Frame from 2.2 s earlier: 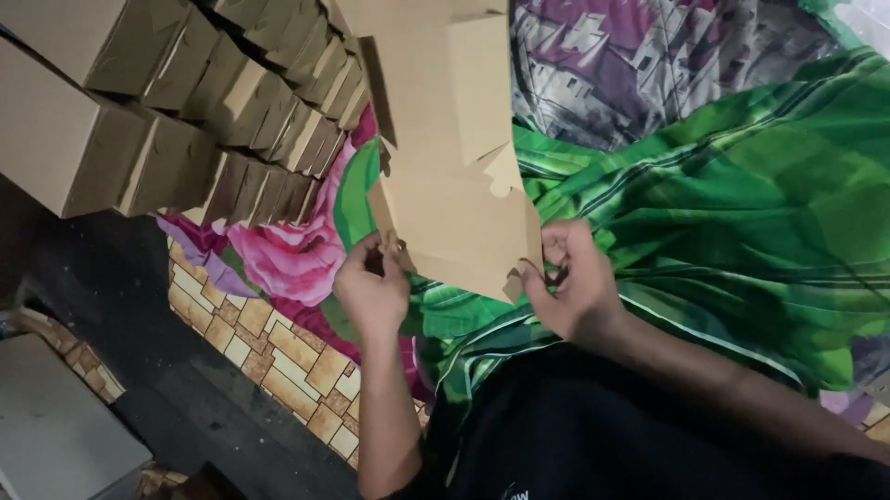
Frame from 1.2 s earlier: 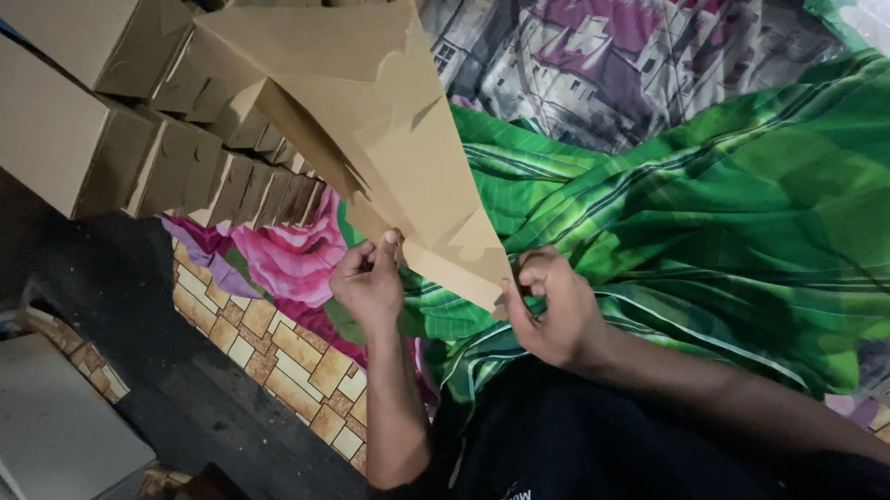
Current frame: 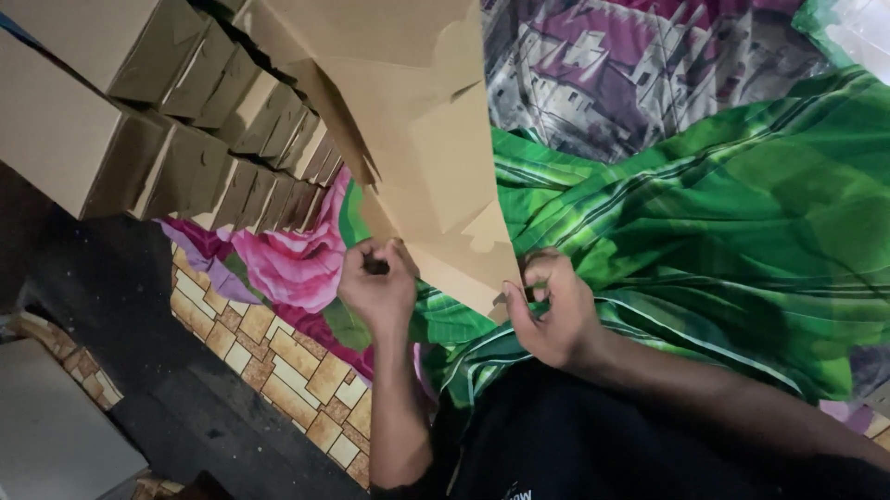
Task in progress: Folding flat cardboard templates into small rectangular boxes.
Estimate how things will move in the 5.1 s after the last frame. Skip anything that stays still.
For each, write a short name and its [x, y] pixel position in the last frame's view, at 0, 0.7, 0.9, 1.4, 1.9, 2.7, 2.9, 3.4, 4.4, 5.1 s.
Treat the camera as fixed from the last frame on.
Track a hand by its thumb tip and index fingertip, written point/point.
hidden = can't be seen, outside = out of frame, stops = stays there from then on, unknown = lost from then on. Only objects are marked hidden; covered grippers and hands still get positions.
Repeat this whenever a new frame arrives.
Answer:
brown cardboard box template: [417, 160] [415, 160] [445, 156] [413, 162] [396, 186] [369, 195] [377, 196] [396, 189] [380, 199] [488, 114]
left hand: [392, 248]/[386, 246] [387, 244]/[375, 241] [377, 241]/[372, 239] [378, 257]/[366, 240] [481, 274]/[476, 279] [470, 281]/[466, 266] [476, 278]/[478, 272] [490, 294]/[484, 272] [491, 289]/[480, 273] [525, 277]/[532, 258]
right hand: [510, 283]/[530, 287] [508, 274]/[531, 255] [520, 266]/[530, 243] [513, 248]/[506, 237] [502, 261]/[503, 236] [504, 287]/[509, 232] [504, 291]/[505, 234] [501, 294]/[515, 242] [503, 294]/[499, 246] [515, 284]/[533, 224]

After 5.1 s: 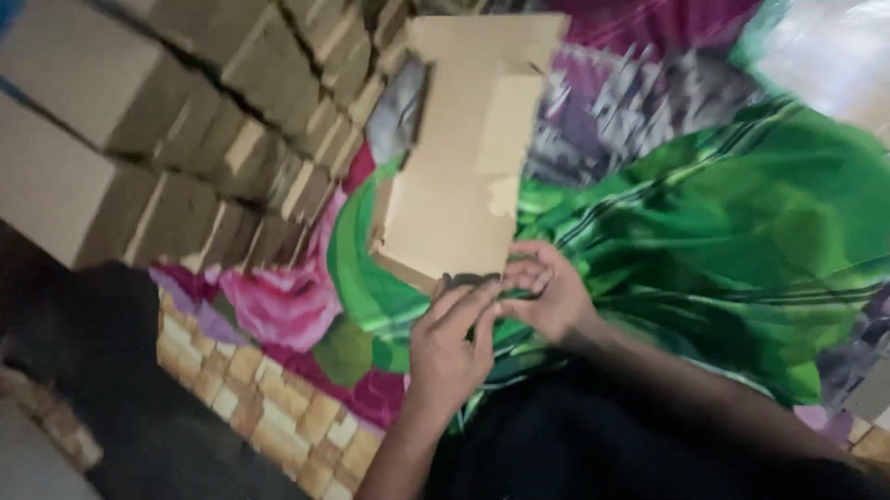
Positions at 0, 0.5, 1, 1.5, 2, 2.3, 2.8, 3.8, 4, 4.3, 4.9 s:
brown cardboard box template: [456, 153] [681, 98] [566, 120] [557, 122] [559, 115] [586, 137] [583, 155] [551, 210] [557, 213] [564, 202] [553, 169]
left hand: [498, 300]/[503, 282] [577, 247]/[582, 241] [554, 255]/[554, 232] [546, 245]/[542, 227] [542, 239]/[539, 226] [533, 247]/[543, 237] [514, 258]/[528, 264] [551, 199]/[468, 167] [501, 189]/[471, 167] [503, 170]/[447, 164] [503, 186]/[479, 162]
right hand: [494, 309]/[508, 251] [568, 252]/[610, 214] [558, 258]/[592, 216] [542, 254]/[574, 217] [552, 260]/[585, 208] [613, 205]/[649, 175] [672, 183]/[681, 166] [618, 252]/[590, 218] [616, 245]/[600, 223] [606, 226]/[602, 213] [576, 206]/[573, 251]

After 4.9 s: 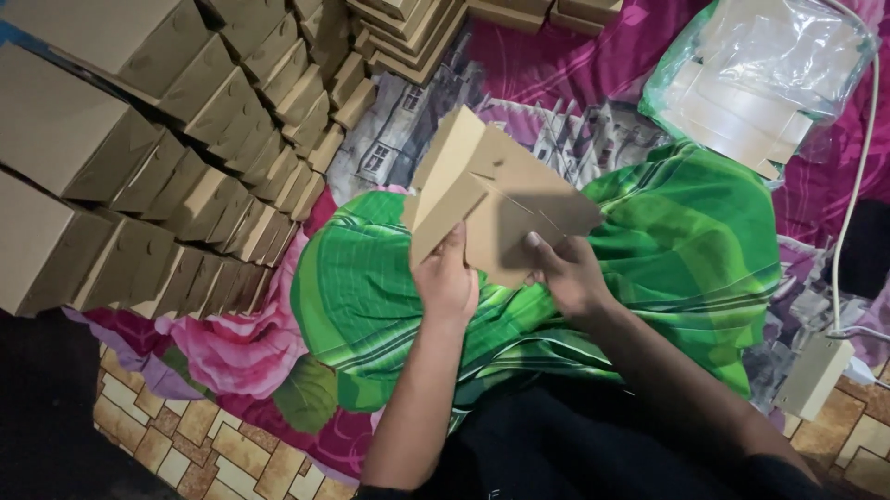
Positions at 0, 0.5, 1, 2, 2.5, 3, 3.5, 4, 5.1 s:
brown cardboard box template: [501, 201] [515, 195] [524, 217] [504, 280] [496, 283] [490, 286] [519, 282] [503, 290] [479, 249]
left hand: [458, 219]/[435, 198] [461, 235]/[428, 206] [445, 218]/[446, 188] [483, 290]/[446, 233] [499, 301]/[461, 248] [491, 307]/[464, 258] [476, 318]/[473, 277] [438, 288]/[445, 256] [405, 233]/[405, 231]
right hand: [524, 234]/[526, 275] [545, 202]/[554, 232] [620, 178]/[609, 203] [543, 254]/[556, 212] [502, 305]/[504, 260] [502, 318]/[502, 270] [502, 228]/[466, 200] [531, 224]/[506, 202] [494, 286]/[489, 291]

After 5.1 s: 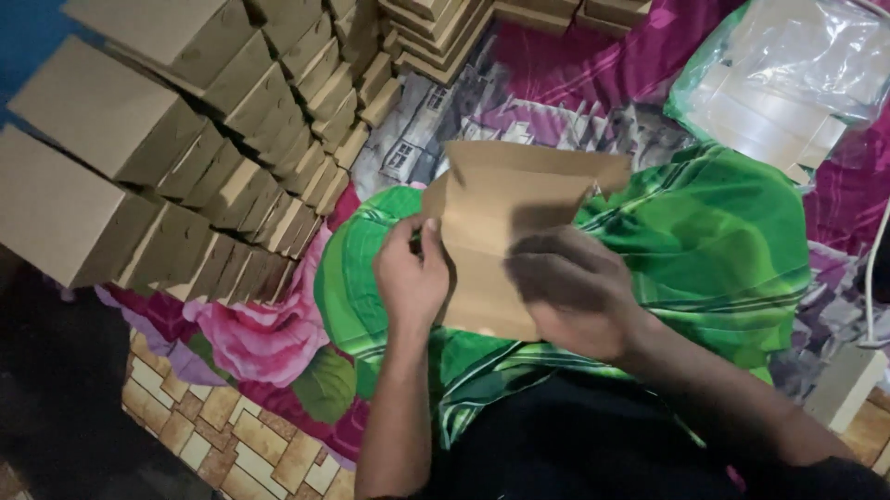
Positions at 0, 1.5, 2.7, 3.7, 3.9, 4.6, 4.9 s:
brown cardboard box template: [501, 236] [543, 253] [512, 248] [494, 229] [485, 224] [485, 221] [470, 222]
left hand: [427, 221]/[427, 220] [474, 282]/[469, 264] [433, 294]/[433, 284] [423, 292]/[424, 287] [423, 293]/[421, 283] [430, 291]/[422, 275] [420, 281]/[419, 269]
right hand: [516, 269]/[510, 273] [487, 276]/[487, 260] [454, 290]/[455, 276] [437, 278]/[439, 263] [439, 280]/[439, 266] [440, 276]/[441, 264] [441, 287]/[433, 268]

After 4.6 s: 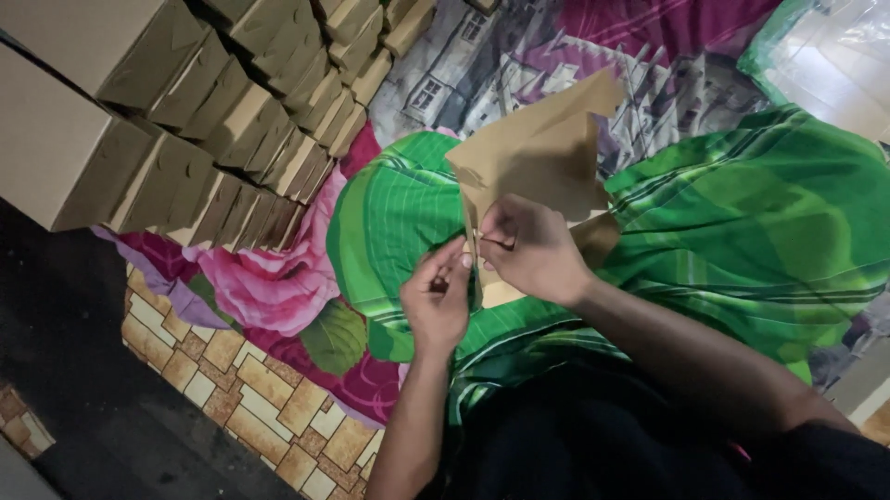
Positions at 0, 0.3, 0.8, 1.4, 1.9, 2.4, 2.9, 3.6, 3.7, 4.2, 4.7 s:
brown cardboard box template: [540, 187] [523, 187] [534, 194] [472, 202] [464, 207] [456, 208] [451, 202] [436, 234] [438, 239] [440, 245] [440, 237]
left hand: [466, 260]/[460, 243] [462, 251]/[461, 238] [482, 255]/[467, 233] [407, 237]/[400, 235] [408, 226]/[395, 213] [551, 230]/[518, 206] [527, 238]/[527, 229] [518, 264]/[503, 222] [514, 257]/[501, 230] [493, 252]/[497, 224] [497, 262]/[491, 241]
right hand: [484, 247]/[486, 233] [481, 258]/[474, 236] [489, 263]/[487, 220] [544, 204]/[570, 152] [541, 169]/[544, 167] [548, 183]/[548, 178] [546, 184]/[536, 182] [532, 224]/[533, 209] [530, 230]/[537, 218] [521, 250]/[524, 246] [519, 249]/[533, 247]

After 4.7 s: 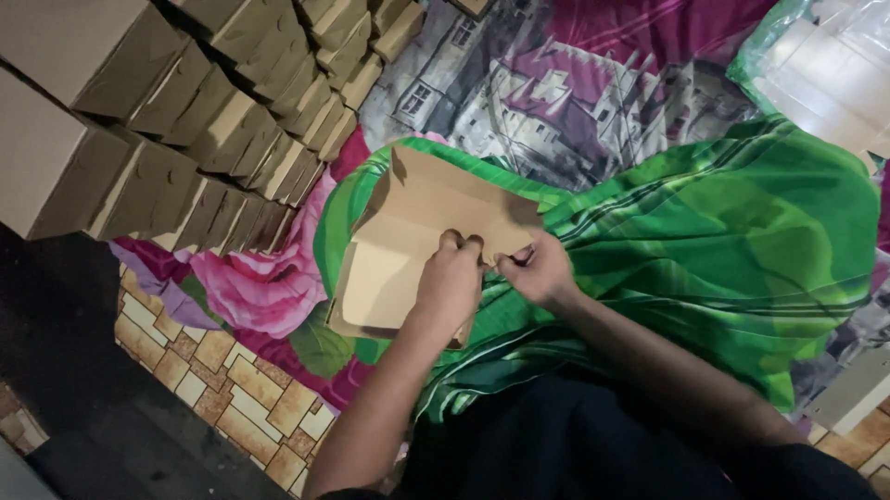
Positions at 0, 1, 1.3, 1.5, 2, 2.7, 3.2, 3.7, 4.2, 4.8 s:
left hand: [482, 268]/[477, 247] [479, 254]/[486, 246] [483, 243]/[478, 241] [483, 240]/[478, 240] [480, 237]/[475, 239] [480, 238]/[472, 239] [480, 237]/[473, 233] [479, 235]/[471, 231] [477, 235]/[471, 233] [467, 230]/[477, 231]
right hand: [503, 256]/[517, 255] [513, 241]/[536, 259] [506, 240]/[525, 252] [499, 235]/[523, 239] [500, 240]/[500, 225] [502, 242]/[501, 216] [504, 240]/[499, 227] [495, 238]/[511, 211] [488, 230]/[508, 212] [502, 243]/[513, 238]

